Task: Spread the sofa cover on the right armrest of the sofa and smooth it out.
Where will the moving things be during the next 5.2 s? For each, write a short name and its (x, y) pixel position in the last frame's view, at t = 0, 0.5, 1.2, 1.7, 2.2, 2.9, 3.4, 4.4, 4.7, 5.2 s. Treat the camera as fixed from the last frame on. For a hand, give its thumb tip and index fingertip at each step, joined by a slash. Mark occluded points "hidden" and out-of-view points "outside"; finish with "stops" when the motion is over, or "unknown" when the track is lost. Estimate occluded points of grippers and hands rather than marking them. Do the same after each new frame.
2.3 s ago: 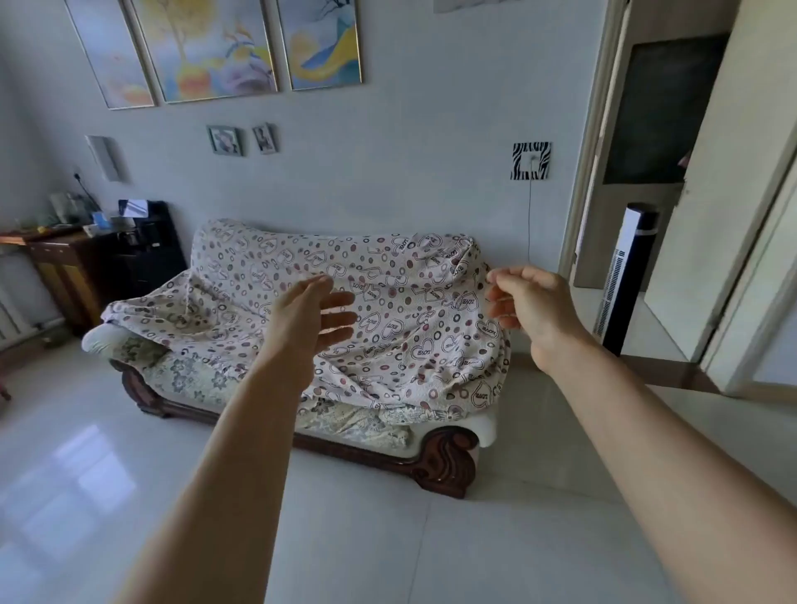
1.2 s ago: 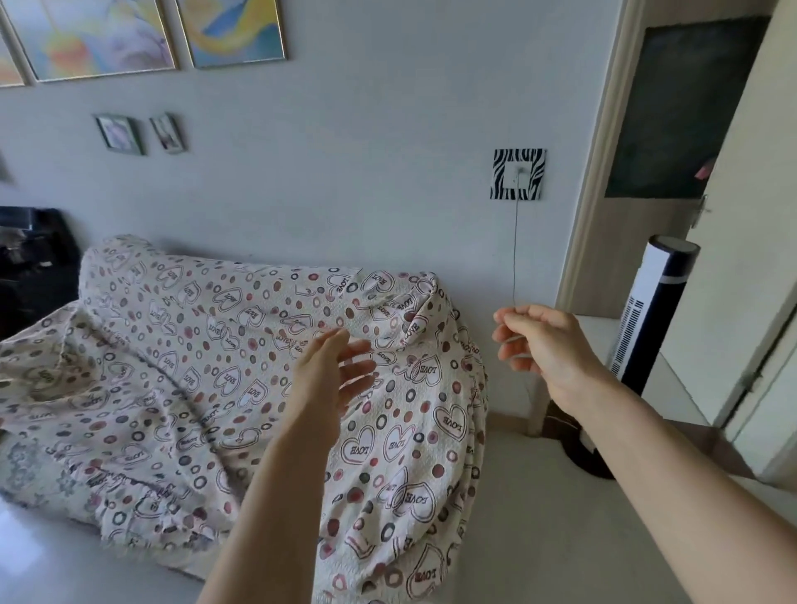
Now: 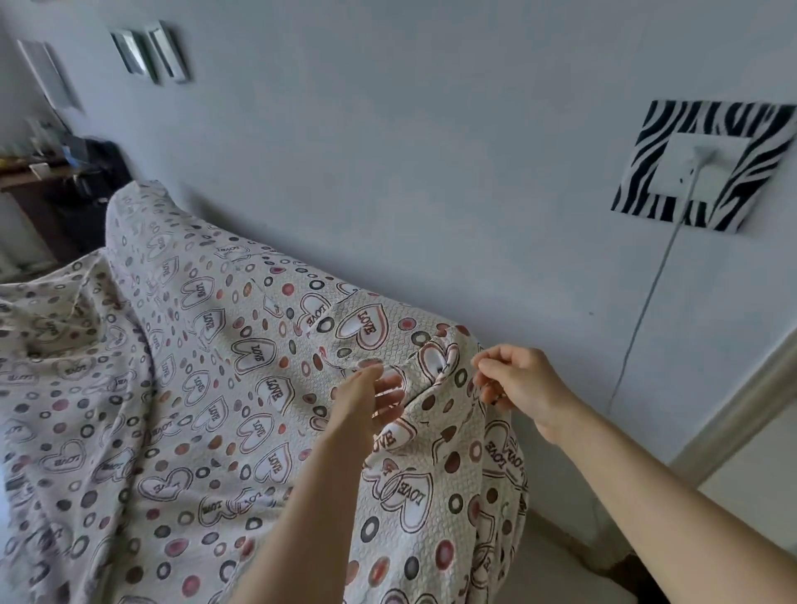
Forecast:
beige sofa cover with hearts and dots: (218, 405) (292, 373) (355, 343) (357, 347) (360, 344) (354, 374) (343, 385) (344, 403) (342, 413) (345, 418)
left hand: (383, 370)/(394, 370) (411, 362)/(407, 371) (440, 311)/(437, 311) (450, 330)/(431, 324) (449, 319)/(436, 321) (489, 377)/(485, 379) (494, 412)/(494, 412) (469, 439)/(457, 434) (452, 426)/(445, 435) (456, 448)/(456, 455)
right hand: (485, 365)/(473, 369) (450, 336)/(441, 336) (479, 307)/(473, 308) (454, 329)/(449, 321) (473, 331)/(477, 333) (500, 367)/(492, 364) (494, 377)/(483, 376) (490, 406)/(486, 409) (479, 417)/(475, 413) (481, 412)/(491, 417)

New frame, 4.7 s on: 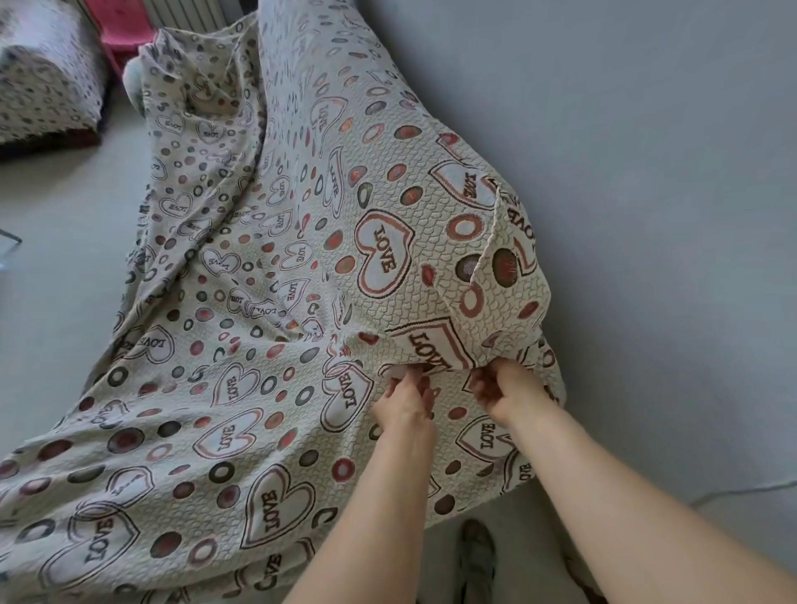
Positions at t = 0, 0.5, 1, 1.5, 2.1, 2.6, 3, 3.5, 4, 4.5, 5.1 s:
beige sofa cover with hearts and dots: (293, 274) (308, 281) (334, 305) (340, 312) (332, 326) (311, 331) (304, 331) (321, 337) (354, 378) (357, 389) (376, 413)
left hand: (425, 364)/(414, 368) (433, 388)/(429, 395) (423, 420)/(419, 424) (434, 406)/(437, 414) (426, 415)/(418, 422) (365, 468)/(374, 451) (366, 470)/(376, 459) (400, 477)/(393, 465) (479, 480)/(482, 447) (507, 496)/(515, 474) (492, 492)/(501, 483)
right hand: (484, 373)/(479, 365) (497, 367)/(504, 382) (488, 415)/(492, 425) (496, 372)/(494, 381) (456, 401)/(454, 421) (403, 425)/(397, 430) (387, 480)/(379, 428) (449, 477)/(427, 433) (525, 443)/(514, 424) (545, 454)/(536, 456) (533, 450)/(542, 468)

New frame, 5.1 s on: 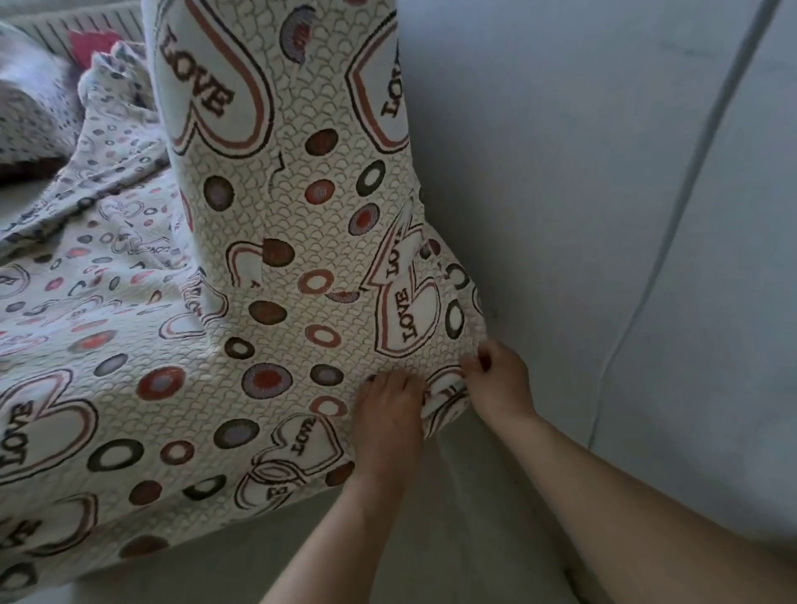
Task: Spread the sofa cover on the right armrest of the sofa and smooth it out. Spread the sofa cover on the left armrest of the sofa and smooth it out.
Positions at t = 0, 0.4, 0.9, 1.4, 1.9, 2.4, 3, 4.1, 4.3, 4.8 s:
beige sofa cover with hearts and dots: (212, 280) (209, 304) (218, 314) (234, 312) (215, 336) (202, 332) (141, 345) (104, 301) (267, 233) (267, 233)
left hand: (408, 419)/(421, 404) (403, 423)/(416, 405) (384, 450)/(396, 412) (389, 462)/(400, 450) (353, 478)/(354, 462) (308, 524)/(312, 515) (133, 595)/(126, 560) outside/(95, 540) outside outside
right hand: (469, 356)/(480, 373) (465, 369)/(469, 388) (466, 382)/(471, 388) (463, 416)/(465, 401) (395, 472)/(382, 441) (379, 483)/(370, 470) (223, 551)/(226, 531) (182, 586)/(120, 540) (96, 600)/(42, 540) outside

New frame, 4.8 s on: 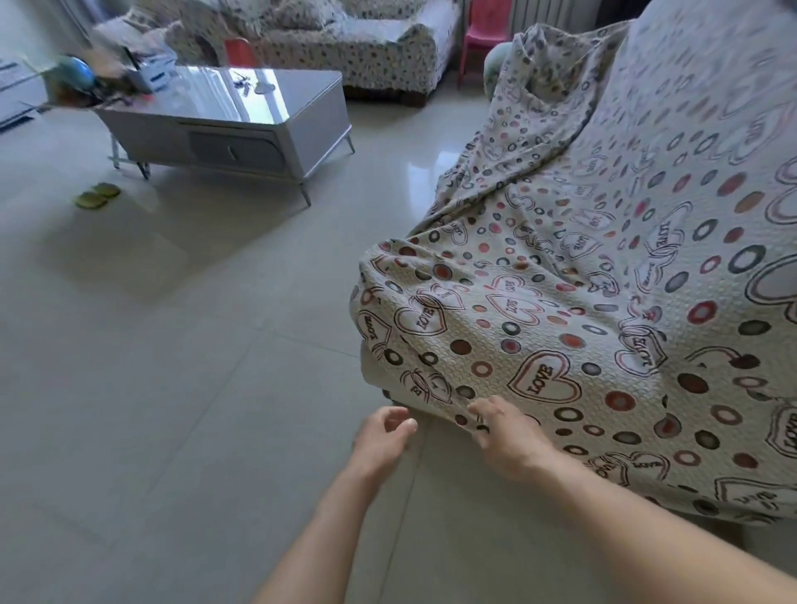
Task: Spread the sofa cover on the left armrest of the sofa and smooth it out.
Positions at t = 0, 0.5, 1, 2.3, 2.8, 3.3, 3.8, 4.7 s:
beige sofa cover with hearts and dots: (592, 243) (592, 243) (497, 193) (494, 203) (471, 199) (456, 210) (464, 227) (471, 243)
left hand: (412, 422)/(409, 414) (360, 344)/(362, 343) (360, 291)/(351, 297) (389, 278)/(384, 282) (329, 319)/(329, 317) (317, 343)/(316, 339) (358, 296)/(352, 303) (375, 265)/(370, 264)
right hand: (474, 428)/(466, 401) (391, 326)/(378, 323) (405, 273)/(414, 268) (408, 281)/(401, 291) (358, 298)/(360, 307) (326, 338)/(326, 347) (366, 340)/(364, 359) (368, 344)/(349, 355)

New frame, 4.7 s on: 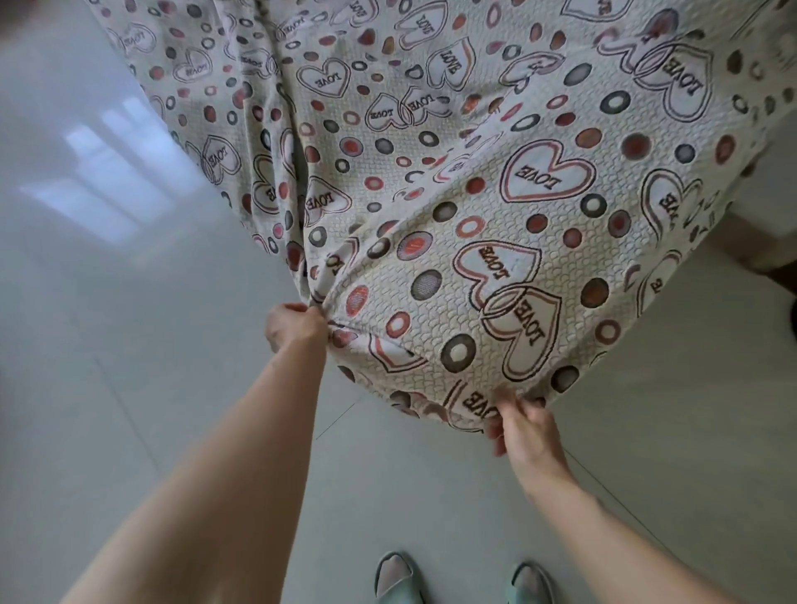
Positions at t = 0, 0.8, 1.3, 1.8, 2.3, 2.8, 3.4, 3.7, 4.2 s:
beige sofa cover with hearts and dots: (436, 125) (471, 158) (466, 199) (461, 199) (459, 192) (474, 190) (459, 204) (448, 217) (441, 206)
left hand: (317, 298)/(307, 305) (446, 420)/(442, 413) (476, 448)/(472, 457) (477, 462)/(473, 466) (476, 449)/(470, 448) (494, 443)/(511, 435) (454, 474)/(461, 491) (440, 484)/(449, 490) (438, 382)/(435, 377)
right hand: (496, 383)/(489, 425) (570, 420)/(556, 404) (529, 423)/(522, 424) (507, 438)/(510, 433) (499, 457)/(500, 450) (518, 499)/(528, 501) (510, 446)/(512, 442) (537, 478)/(550, 487) (498, 399)/(513, 379)

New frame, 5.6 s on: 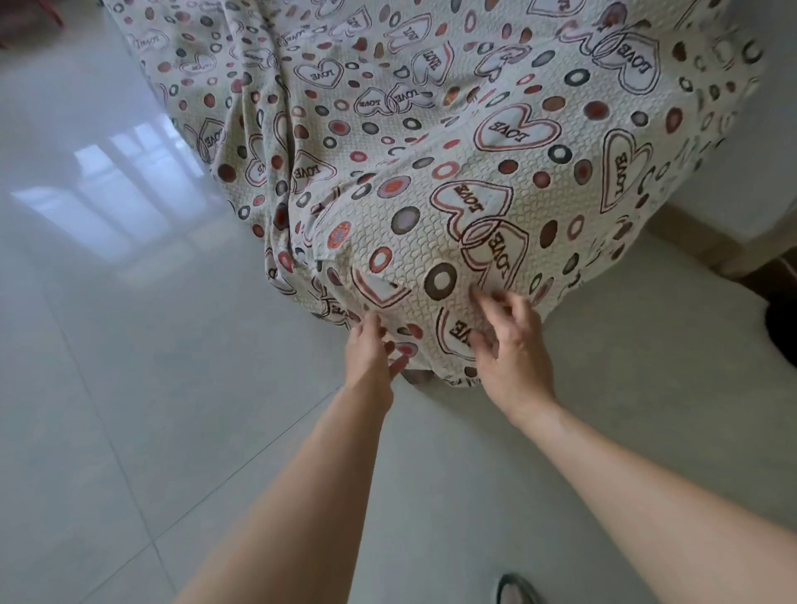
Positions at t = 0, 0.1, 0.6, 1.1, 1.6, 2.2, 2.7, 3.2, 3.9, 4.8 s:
beige sofa cover with hearts and dots: (423, 118) (414, 128) (417, 179) (424, 182) (425, 178) (422, 189) (417, 192) (418, 190) (418, 195) (425, 175)
left hand: (376, 310)/(387, 318) (392, 338)/(400, 342) (416, 352)/(415, 352) (416, 386)/(422, 375) (425, 389)/(430, 373) (435, 394)/(431, 391) (404, 392)/(406, 376) (385, 400)/(385, 412) (432, 331)/(402, 314) (417, 294)/(405, 299)
right hand: (476, 333)/(475, 283) (475, 348)/(484, 298) (482, 373)/(482, 369) (463, 377)/(461, 383) (485, 401)/(484, 411) (468, 398)/(476, 406) (468, 391)/(473, 407) (460, 394)/(466, 400) (471, 361)/(480, 368) (474, 364)/(481, 365)

